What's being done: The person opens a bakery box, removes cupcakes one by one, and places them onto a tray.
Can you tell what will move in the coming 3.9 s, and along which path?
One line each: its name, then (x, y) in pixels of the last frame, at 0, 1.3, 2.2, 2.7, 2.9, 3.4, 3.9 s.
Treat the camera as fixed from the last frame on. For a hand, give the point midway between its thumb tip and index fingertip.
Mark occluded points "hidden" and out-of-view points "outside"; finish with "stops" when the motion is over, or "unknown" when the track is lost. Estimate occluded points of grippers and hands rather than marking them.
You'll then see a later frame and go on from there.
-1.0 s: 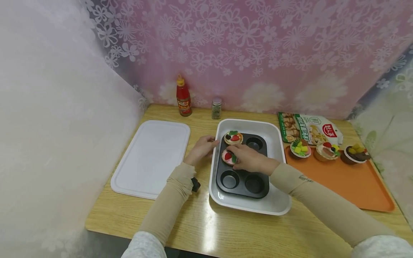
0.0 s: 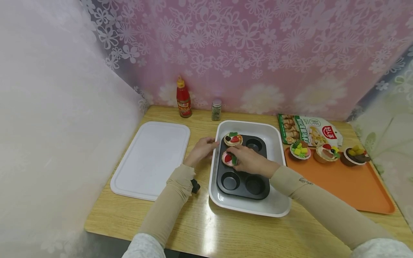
pink-frosted cupcake with strawberry: (230, 158) (244, 145) (264, 141) (277, 144) (285, 145) (305, 155) (314, 166)
right hand: (234, 160) (246, 144) (265, 140) (278, 143) (284, 144) (304, 154) (313, 164)

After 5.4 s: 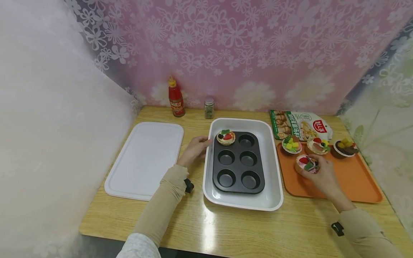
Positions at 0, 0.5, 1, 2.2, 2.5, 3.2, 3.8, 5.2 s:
right hand: (307, 162) (310, 154) (302, 135) (263, 130) (257, 129) (244, 133) (234, 134) (227, 136)

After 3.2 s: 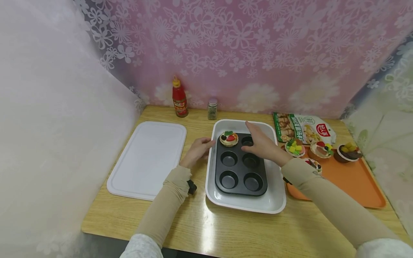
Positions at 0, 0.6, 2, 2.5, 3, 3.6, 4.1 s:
cream cupcake with berries and green leaf: (228, 138) (228, 138) (228, 139) (227, 138) (229, 133) (233, 133) (244, 133)
right hand: (247, 134) (238, 135) (231, 138) (230, 138) (231, 133) (235, 133) (246, 131)

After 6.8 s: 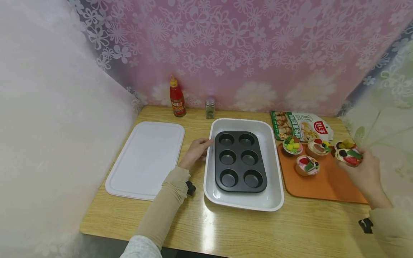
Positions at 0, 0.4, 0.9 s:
cream cupcake with berries and green leaf: (349, 158) (344, 163) (339, 167)
right hand: (351, 156) (347, 162) (340, 163)

